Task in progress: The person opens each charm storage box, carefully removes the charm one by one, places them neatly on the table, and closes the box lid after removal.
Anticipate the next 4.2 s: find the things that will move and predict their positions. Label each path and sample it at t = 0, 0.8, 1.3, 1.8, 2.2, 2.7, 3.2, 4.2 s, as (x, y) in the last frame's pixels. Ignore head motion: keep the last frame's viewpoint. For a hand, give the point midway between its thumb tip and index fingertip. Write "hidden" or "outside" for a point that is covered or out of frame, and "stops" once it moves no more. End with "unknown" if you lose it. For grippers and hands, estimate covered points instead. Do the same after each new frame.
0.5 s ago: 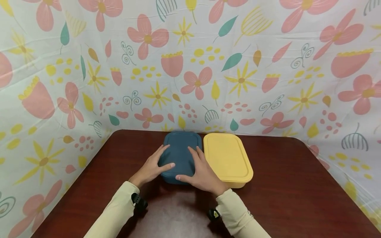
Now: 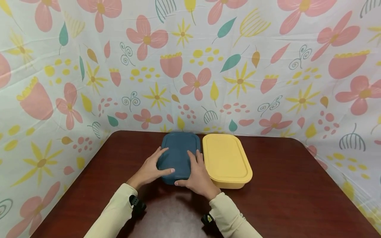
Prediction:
right hand: (187, 166) (190, 165) (190, 165) (190, 165) (190, 162) (190, 160) (191, 160) (201, 157)

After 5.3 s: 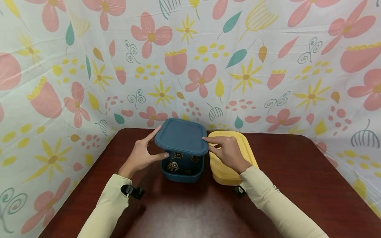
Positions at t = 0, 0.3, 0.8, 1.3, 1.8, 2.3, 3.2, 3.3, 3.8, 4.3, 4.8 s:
dark blue plastic lid: (182, 136) (182, 136) (184, 139) (183, 140) (178, 156) (145, 156) (133, 159) (133, 159) (133, 160) stops
left hand: (171, 140) (165, 131) (164, 133) (164, 130) (163, 137) (134, 140) (125, 147) (124, 148) (121, 155) (119, 157) (117, 157)
right hand: (210, 142) (212, 140) (214, 143) (213, 138) (207, 139) (223, 149) (260, 174) (260, 175) (260, 177) (262, 179) (262, 179)

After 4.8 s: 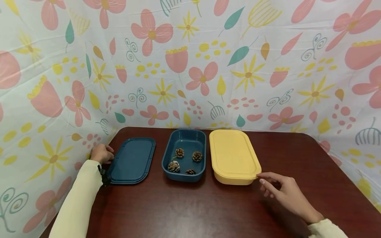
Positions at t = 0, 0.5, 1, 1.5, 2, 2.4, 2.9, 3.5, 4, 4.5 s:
left hand: (119, 156) (126, 141) (155, 124) (190, 135) (229, 163) (233, 170) (230, 168) (231, 170) (230, 166) (231, 162)
right hand: (265, 179) (265, 177) (266, 171) (259, 164) (249, 165) (251, 167) (253, 167) (255, 165) (255, 164) (256, 158)

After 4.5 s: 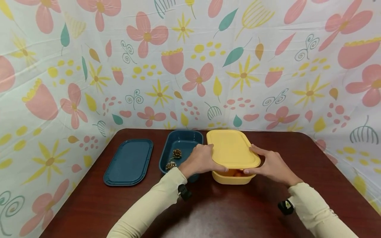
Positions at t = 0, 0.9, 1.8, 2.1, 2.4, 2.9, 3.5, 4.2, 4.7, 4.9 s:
yellow plastic lid: (232, 149) (232, 146) (231, 143) (232, 142) (232, 137) (237, 127) (241, 121) (240, 128) (240, 142) (240, 146)
left hand: (228, 162) (227, 155) (226, 150) (226, 147) (226, 141) (225, 128) (226, 124) (224, 123) (224, 127) (224, 128)
right hand: (253, 158) (255, 153) (257, 144) (258, 141) (260, 136) (263, 127) (269, 120) (273, 116) (269, 124) (266, 128)

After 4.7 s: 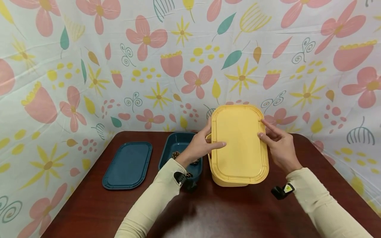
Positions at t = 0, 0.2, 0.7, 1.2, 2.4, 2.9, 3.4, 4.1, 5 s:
yellow plastic lid: (239, 143) (240, 147) (252, 149) (286, 154) (287, 169) stops
left hand: (224, 128) (223, 130) (212, 133) (177, 138) (165, 147) (166, 149) (168, 151) (178, 149) unknown
right hand: (267, 126) (265, 130) (276, 132) (311, 138) (305, 158) (304, 159) unknown

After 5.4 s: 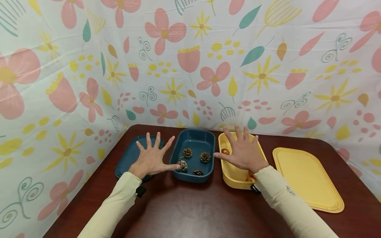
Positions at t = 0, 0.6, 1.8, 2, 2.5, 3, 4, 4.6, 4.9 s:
left hand: (182, 151) (181, 156) (183, 157) stops
right hand: (226, 140) (207, 144) (186, 154) (186, 153) (188, 150) unknown

